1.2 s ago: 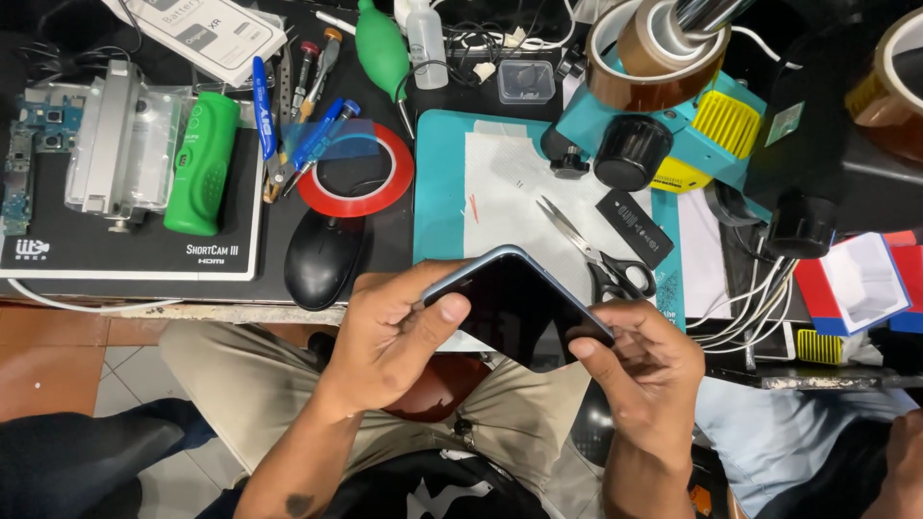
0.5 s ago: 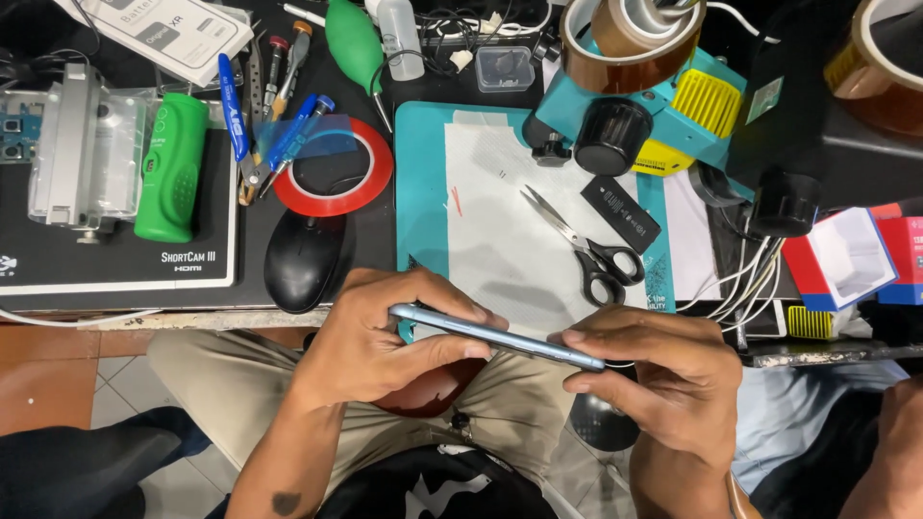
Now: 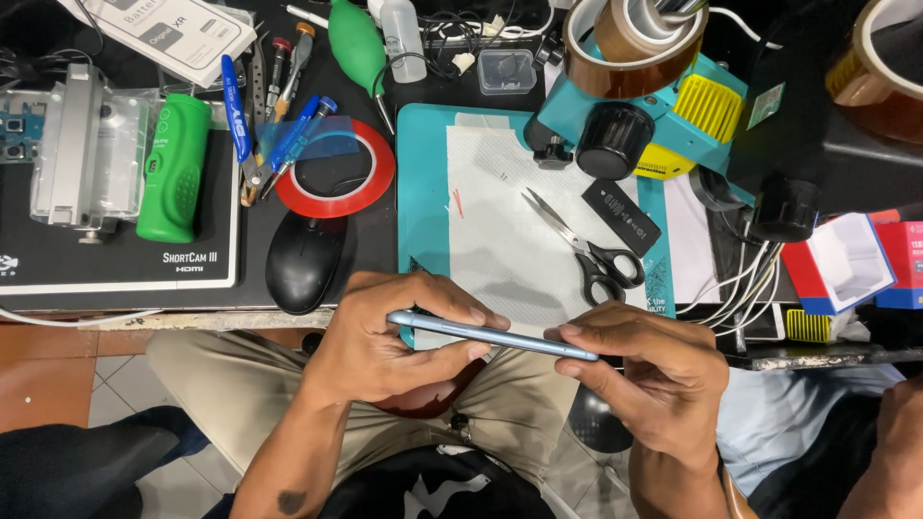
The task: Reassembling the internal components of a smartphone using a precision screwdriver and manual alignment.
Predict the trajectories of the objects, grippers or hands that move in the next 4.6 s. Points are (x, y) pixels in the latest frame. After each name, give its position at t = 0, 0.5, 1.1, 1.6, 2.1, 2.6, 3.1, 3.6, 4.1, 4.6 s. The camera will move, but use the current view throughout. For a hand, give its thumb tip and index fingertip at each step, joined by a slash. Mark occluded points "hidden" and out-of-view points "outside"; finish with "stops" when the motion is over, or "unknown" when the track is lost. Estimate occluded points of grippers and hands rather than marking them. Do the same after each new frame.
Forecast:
light blue smartphone: (493, 336) (502, 358) (587, 310) (545, 320) (548, 336) (520, 317) (481, 302) (510, 297) (478, 304) (483, 306)
tiny screw: (505, 177) (505, 177) (505, 177) (505, 177) (505, 177) (505, 177) (505, 177) (505, 177) (505, 177) (532, 213)
left hand: (490, 354)/(481, 320) (502, 372)/(499, 341) (539, 394)/(512, 251) (526, 337)/(521, 293) (541, 351)/(541, 316) (513, 325)/(452, 224) (545, 338)/(481, 243) (553, 312)/(515, 240) (527, 313)/(469, 245) (529, 312)/(475, 243)
right hand: (559, 367)/(571, 334) (518, 373)/(533, 341) (561, 346)/(585, 339) (547, 339)/(576, 316) (549, 346)/(561, 325) (529, 334)/(558, 321) (537, 356)/(566, 304) (617, 296)/(615, 294) (519, 187)/(520, 189) (511, 180)/(518, 182)

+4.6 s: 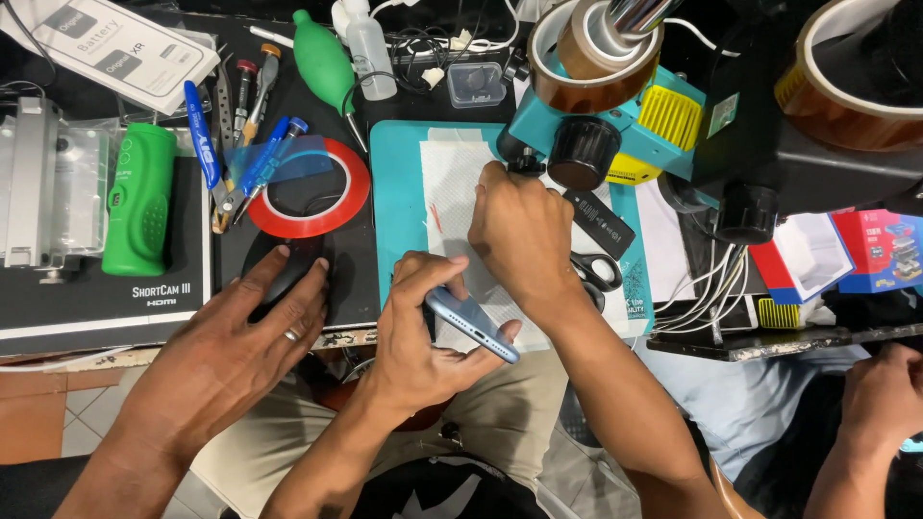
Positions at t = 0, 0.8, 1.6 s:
light blue smartphone: (470, 323) (526, 294) (524, 292)
tiny screw: (514, 225) (584, 310) (582, 307)
left hand: (516, 324)/(459, 262) (525, 295)/(533, 248) (527, 287)/(540, 247)
right hand: (489, 193)/(497, 194) (592, 312)/(591, 311) (591, 312)/(592, 315)

